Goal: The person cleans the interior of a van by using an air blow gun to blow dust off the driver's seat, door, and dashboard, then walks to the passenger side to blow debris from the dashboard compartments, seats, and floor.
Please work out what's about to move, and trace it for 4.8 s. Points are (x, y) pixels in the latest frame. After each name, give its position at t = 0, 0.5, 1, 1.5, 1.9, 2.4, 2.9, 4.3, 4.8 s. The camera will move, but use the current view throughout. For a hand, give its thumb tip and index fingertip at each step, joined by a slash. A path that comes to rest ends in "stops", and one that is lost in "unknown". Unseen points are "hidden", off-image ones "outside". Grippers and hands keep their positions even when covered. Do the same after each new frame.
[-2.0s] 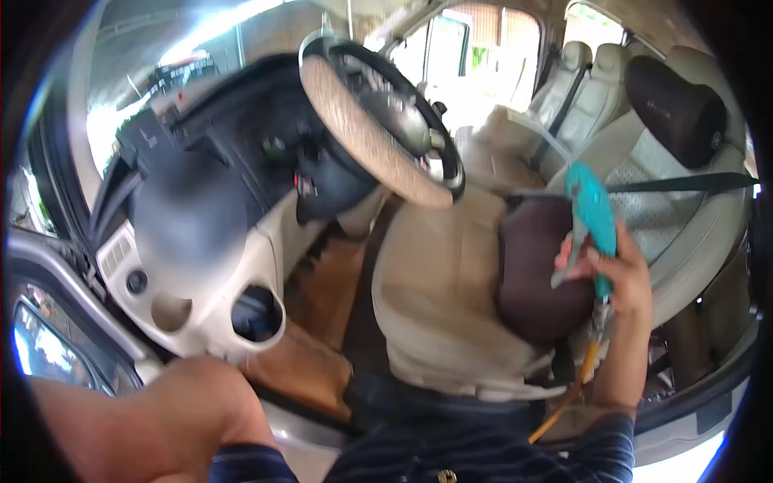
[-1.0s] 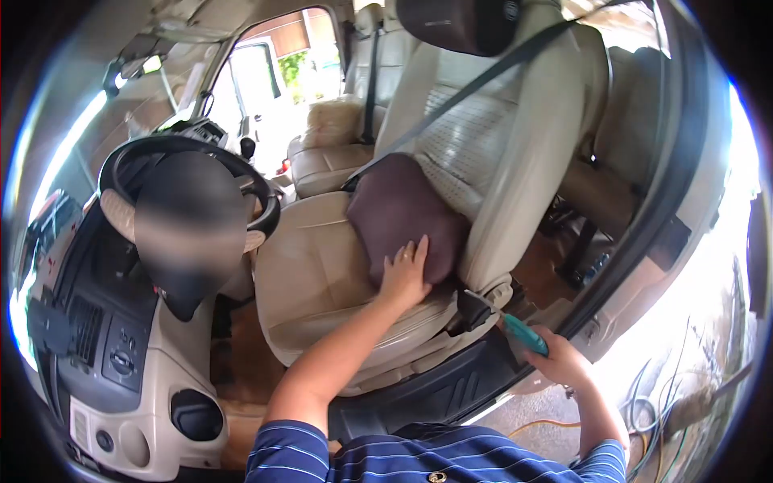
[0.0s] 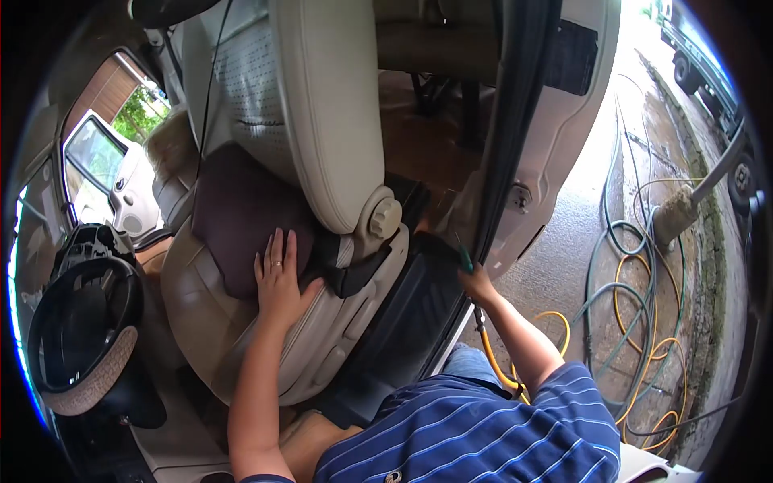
teal air blow gun: (466, 262) (451, 180) (471, 173) (455, 170) (408, 249) (392, 329) (412, 298) outside outside
orange air hose: (495, 362) (448, 315) (420, 307) (458, 298) (419, 337) (440, 349) (486, 316) (337, 473) outside
left hand: (315, 281)/(290, 232) (314, 279)/(293, 232) (315, 261)/(304, 213) (304, 258)/(294, 212) (297, 270)/(287, 228) (235, 380)/(225, 371) (232, 380)/(224, 375) outside outside
right hand: (456, 274)/(464, 273) (441, 182)/(454, 186) (456, 169)/(462, 176) (448, 184)/(447, 190) (412, 270)/(417, 258) (401, 344)/(407, 336) (415, 305)/(424, 291) outside outside

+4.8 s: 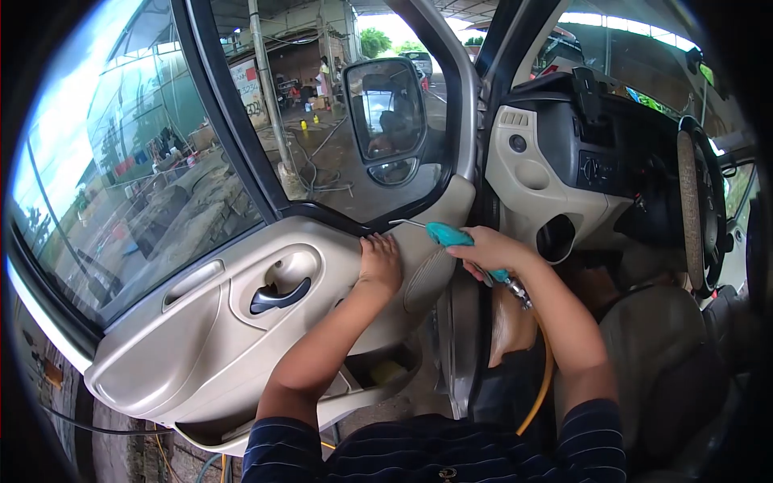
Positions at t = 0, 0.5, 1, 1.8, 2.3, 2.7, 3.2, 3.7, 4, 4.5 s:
teal air blow gun: (449, 237) (400, 214) (251, 239) (427, 283) (471, 325) (498, 297) (502, 145) outside (258, 132) (156, 301)
orange air hose: (545, 380) (517, 349) (427, 342) (478, 417) (529, 421) (499, 416) (522, 339) (430, 365) (457, 363) (332, 432)
left hand: (395, 267)/(384, 233) (276, 263)/(259, 233) (167, 334)/(154, 301) (195, 370)/(160, 344) (313, 320)/(281, 284) (316, 295)/(294, 273) (299, 226)/(282, 183) (244, 219)/(238, 165) (123, 287)/(91, 253) (106, 328)/(109, 329)
right hand: (456, 241)/(460, 242) (400, 234)/(404, 238) (256, 260)/(269, 258) (429, 298)/(420, 292) (468, 335)/(473, 338) (492, 308)/(485, 307) (496, 148)/(494, 158) outside (256, 153)/(256, 159) (156, 324)/(169, 314)

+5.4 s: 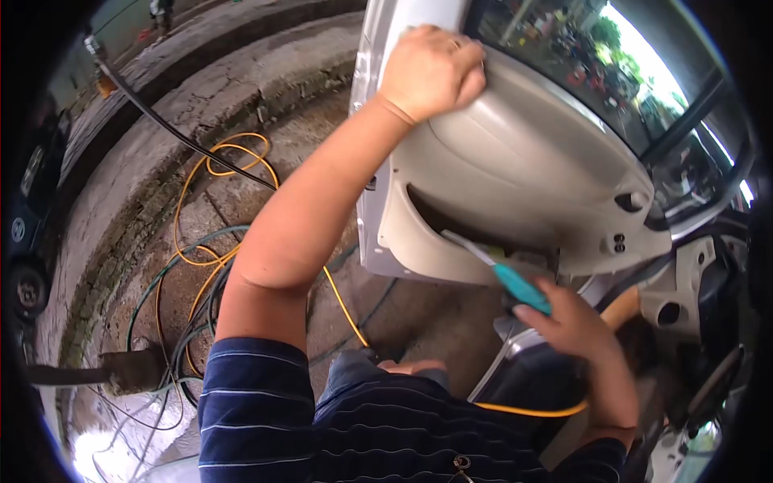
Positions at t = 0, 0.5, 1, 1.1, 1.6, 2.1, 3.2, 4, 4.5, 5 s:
teal air blow gun: (519, 287) (550, 342) (635, 366) (637, 361) (686, 354) (714, 339) (722, 325) hidden (704, 384) (695, 378)
orange air hose: (537, 412) (494, 399) (531, 444) (546, 437) (643, 383) (678, 380) (675, 380) (677, 405) (660, 414) (639, 403)
van driver's door: (543, 151) (530, 166) (545, 158) (545, 156) (626, 160) stops
left hand: (474, 68)/(471, 63) (476, 65)/(492, 55) (499, 70)/(492, 56) (568, 134)/(558, 114) (678, 371)/(684, 370) (711, 348)/(716, 343) (705, 314)/(719, 301) (706, 313)/(720, 301) (704, 312)/(715, 310) (704, 310)/(714, 309)
right hand: (521, 312)/(525, 292) (546, 349)/(543, 355) (632, 364)/(625, 368) (636, 359)/(628, 361) (686, 353)/(684, 347) (709, 337)/(707, 340) (720, 325)/(718, 329) unknown

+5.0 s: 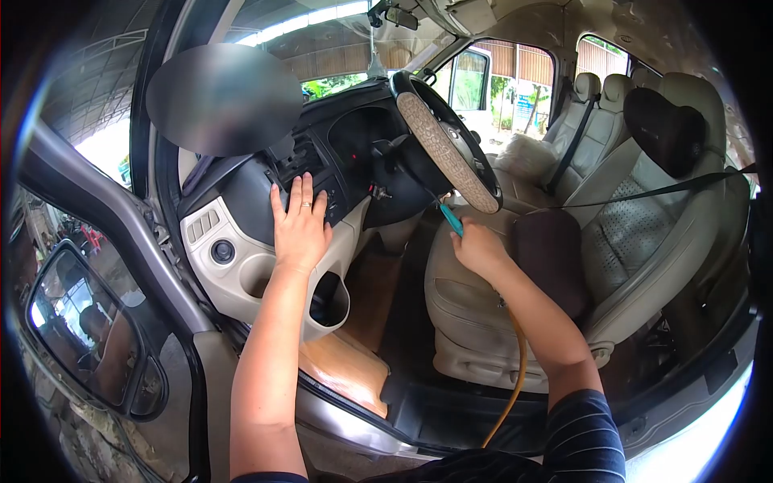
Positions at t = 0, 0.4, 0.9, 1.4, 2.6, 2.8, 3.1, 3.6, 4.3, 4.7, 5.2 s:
teal air blow gun: (452, 220) (454, 279) (417, 301) (404, 333) (596, 391) (617, 370) (605, 370) outside hidden outside hidden
orange air hose: (517, 386) (490, 411) (430, 418) (481, 418) (519, 467) (538, 447) (551, 462) outside hidden outside outside
van driver's door: (121, 411) (121, 411) (121, 411) (121, 411) (121, 411) (121, 411) (121, 411) (121, 411) outside outside outside
left hand: (323, 223)/(322, 192) (324, 222)/(321, 195) (322, 224)/(320, 198) (326, 227)/(322, 203) (301, 293)/(315, 253) (330, 347)/(323, 310) (377, 453)/(354, 434) outside unknown
right hand: (456, 235)/(465, 227) (448, 291)/(443, 294) (407, 311)/(420, 307) (402, 341)/(408, 344) (586, 389)/(589, 388) (615, 365)/(616, 370) (597, 371)/(598, 370) outside unknown

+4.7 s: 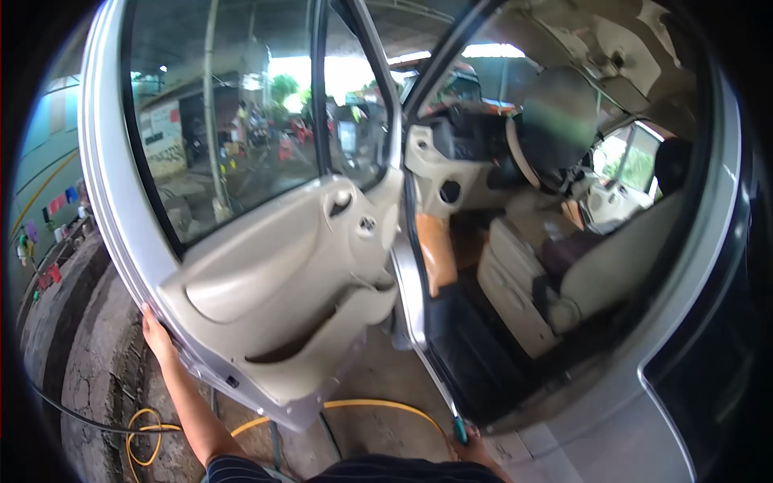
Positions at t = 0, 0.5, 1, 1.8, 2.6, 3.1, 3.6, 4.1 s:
teal air blow gun: (460, 430) outside outside (380, 212) (293, 159) (330, 134) (299, 139) (324, 132)
orange air hose: (393, 406) outside (338, 466) (269, 309) (267, 235) (287, 182) (281, 167) (301, 149)
van driver's door: (284, 242) (381, 324) (506, 271) (506, 271) (506, 271) hidden hidden hidden
left hand: (144, 305)/(153, 304) (351, 446)/(353, 441) (411, 434)/(407, 430) (204, 336)/(210, 338) (199, 308)/(202, 308) (226, 243)/(230, 239) (231, 195)/(235, 193) (263, 161)/(267, 161)
right hand: (450, 439)/(457, 426) outside outside (393, 215)/(367, 202) (293, 160)/(285, 164) (333, 133)/(327, 133) (297, 140)/(298, 142) (321, 133)/(321, 134)

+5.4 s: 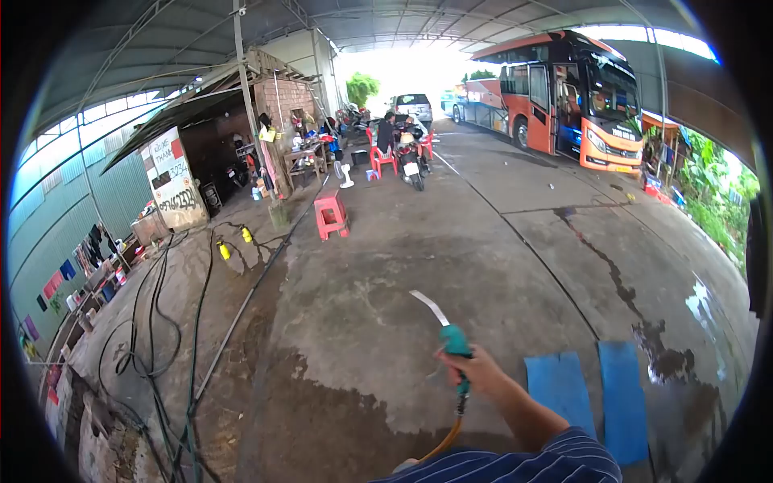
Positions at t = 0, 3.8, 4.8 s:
teal air blow gun: hidden (477, 135) (515, 142)
orange air hose: hidden (491, 149) (546, 146)

